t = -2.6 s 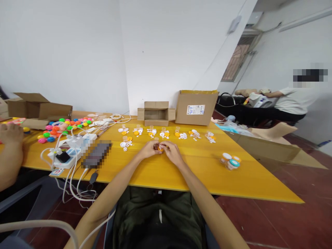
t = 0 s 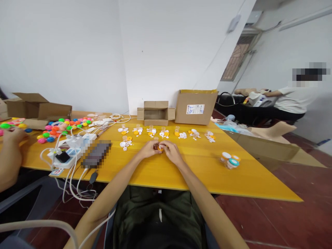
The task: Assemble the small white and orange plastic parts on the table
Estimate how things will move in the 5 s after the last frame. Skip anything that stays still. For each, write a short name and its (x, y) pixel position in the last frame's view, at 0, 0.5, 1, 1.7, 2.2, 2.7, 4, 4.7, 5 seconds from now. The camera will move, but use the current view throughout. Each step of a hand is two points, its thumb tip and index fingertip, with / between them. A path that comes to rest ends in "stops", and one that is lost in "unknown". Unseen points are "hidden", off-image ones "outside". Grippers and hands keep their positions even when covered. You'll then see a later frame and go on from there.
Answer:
left hand: (163, 153)/(160, 150) (162, 153)/(159, 150) (162, 153)/(160, 150) (163, 152)/(162, 148) (162, 148)/(160, 142) stops

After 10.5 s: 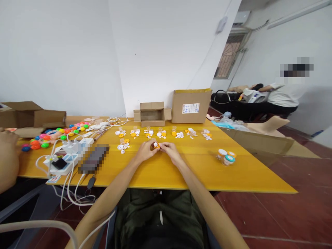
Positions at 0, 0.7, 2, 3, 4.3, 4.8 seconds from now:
left hand: (158, 149)/(158, 146) (155, 149)/(157, 144) (154, 140)/(156, 138) (158, 149)/(159, 140) (159, 147)/(156, 143) (157, 141)/(157, 144)
right hand: (157, 145)/(157, 147) (159, 146)/(158, 145) (155, 152)/(154, 145) (153, 154)/(155, 140) (160, 144)/(158, 142) (157, 147)/(157, 144)

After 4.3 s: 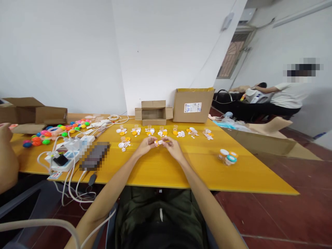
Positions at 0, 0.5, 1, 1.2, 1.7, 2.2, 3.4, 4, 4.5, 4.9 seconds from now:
left hand: (159, 145)/(157, 141) (158, 140)/(158, 142) (158, 139)/(158, 142) (159, 141)/(159, 141) (158, 137)/(156, 145) stops

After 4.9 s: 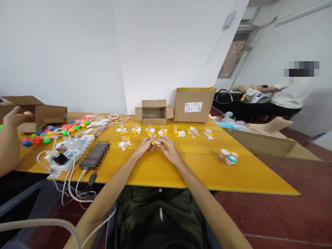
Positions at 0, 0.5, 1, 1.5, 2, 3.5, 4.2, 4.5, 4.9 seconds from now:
right hand: (157, 144)/(153, 143) (156, 144)/(154, 142) (157, 145)/(156, 142) (157, 145)/(156, 144) (156, 144)/(156, 145) (158, 140)/(159, 148) (157, 142)/(158, 144) (158, 145)/(156, 143) (157, 143)/(156, 141)

